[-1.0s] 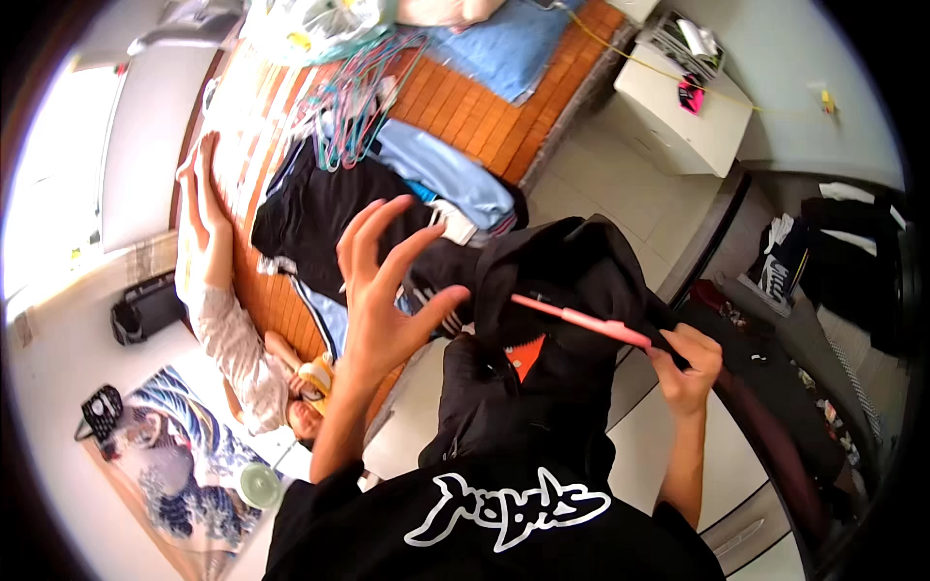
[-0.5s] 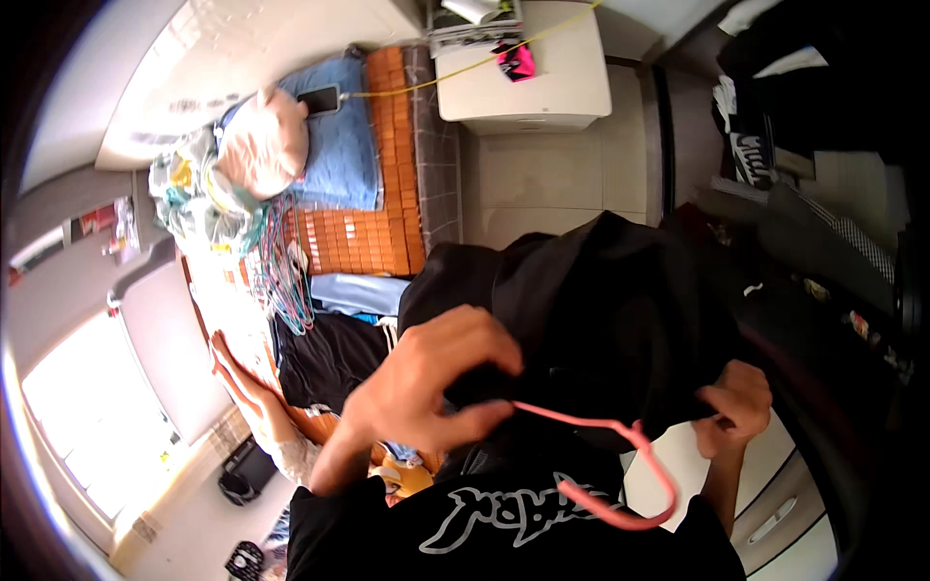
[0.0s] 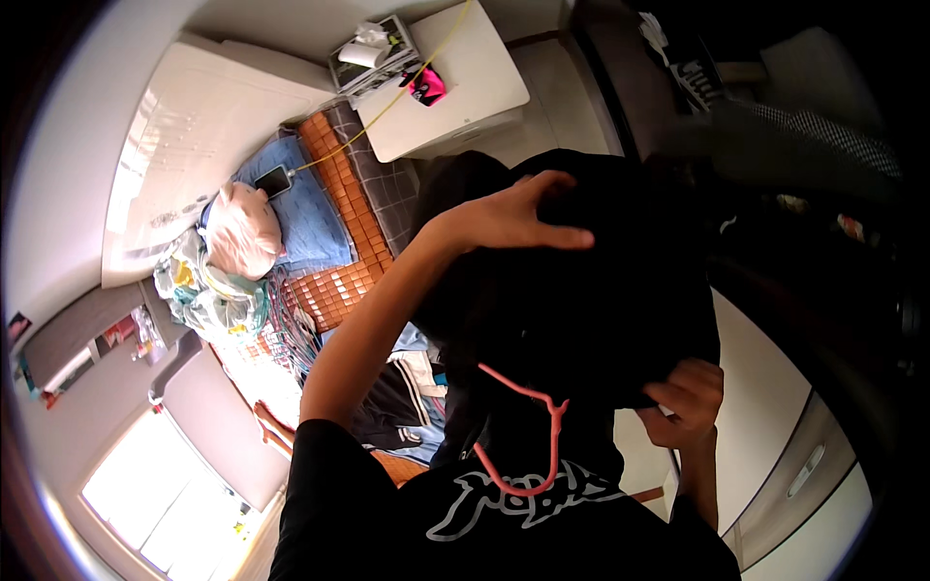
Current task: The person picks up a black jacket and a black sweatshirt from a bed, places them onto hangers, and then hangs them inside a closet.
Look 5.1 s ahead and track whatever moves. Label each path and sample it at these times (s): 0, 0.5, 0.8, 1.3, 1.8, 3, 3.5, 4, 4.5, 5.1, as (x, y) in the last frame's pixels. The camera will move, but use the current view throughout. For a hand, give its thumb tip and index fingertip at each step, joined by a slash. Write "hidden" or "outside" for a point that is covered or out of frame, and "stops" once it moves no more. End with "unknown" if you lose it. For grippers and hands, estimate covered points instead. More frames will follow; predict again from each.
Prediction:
black jacket with white stripes: (581, 283) (592, 199) (594, 269) (631, 223) (637, 158) (755, 196) (698, 233) (717, 183) (705, 213) (683, 172)
pink plastic hanger: (552, 417) (597, 317) (596, 327) (657, 327) (550, 33) (807, 251) (806, 365) (812, 365) (780, 248) (796, 221)
left hand: (578, 241)/(563, 194) (515, 59)/(532, 42) (578, 95)/(561, 62) (611, 206)/(559, 226) (511, 0)/(517, 18) (770, 143)/(719, 144) (620, 128)/(650, 96) outside (649, 294)/(644, 270) (643, 288)/(634, 260)
right hand: (641, 402)/(647, 390) (632, 370)/(644, 364) (646, 364)/(659, 360) (673, 357)/(687, 350) (745, 364)/(741, 364) (760, 333)/(799, 300) (759, 373)/(764, 362) (723, 382)/(722, 373) (663, 326)/(687, 290) (661, 300)/(690, 242)

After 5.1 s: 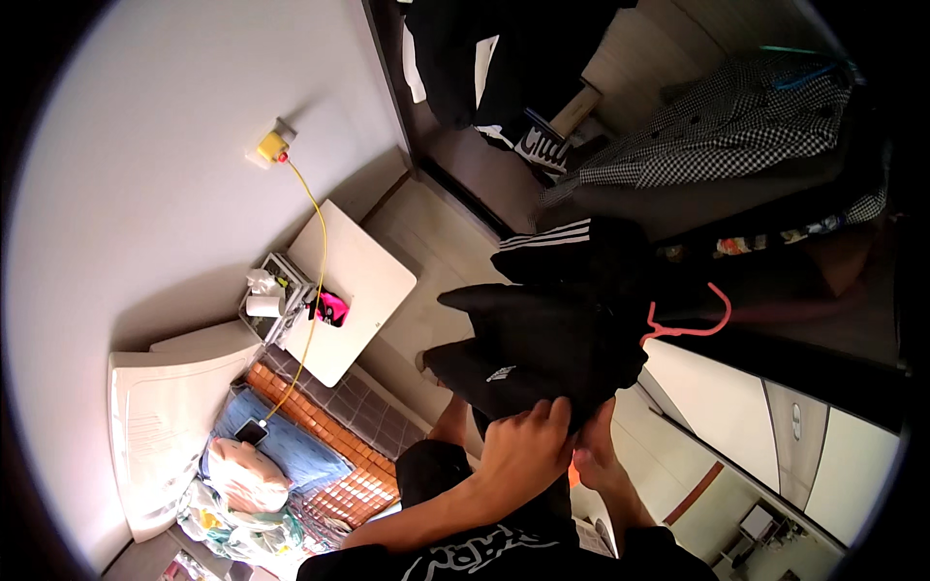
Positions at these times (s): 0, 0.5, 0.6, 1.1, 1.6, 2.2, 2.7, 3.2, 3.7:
black jacket with white stripes: (559, 327) (586, 234) (588, 218) (601, 139) (637, 5) outside outside outside outside
pink plastic hanger: (666, 330) (721, 291) (727, 266) (718, 133) outside hidden hidden hidden hidden
left hand: (568, 434)/(551, 424) (582, 395)/(575, 376) (583, 368)/(577, 354) (559, 253)/(541, 241) outside outside outside (445, 117)/(446, 107) (457, 179)/(466, 170)
right hand: (580, 449)/(591, 372) (726, 164)/(691, 155) (698, 124)/(672, 131) (706, 65)/(696, 54) outside outside unknown

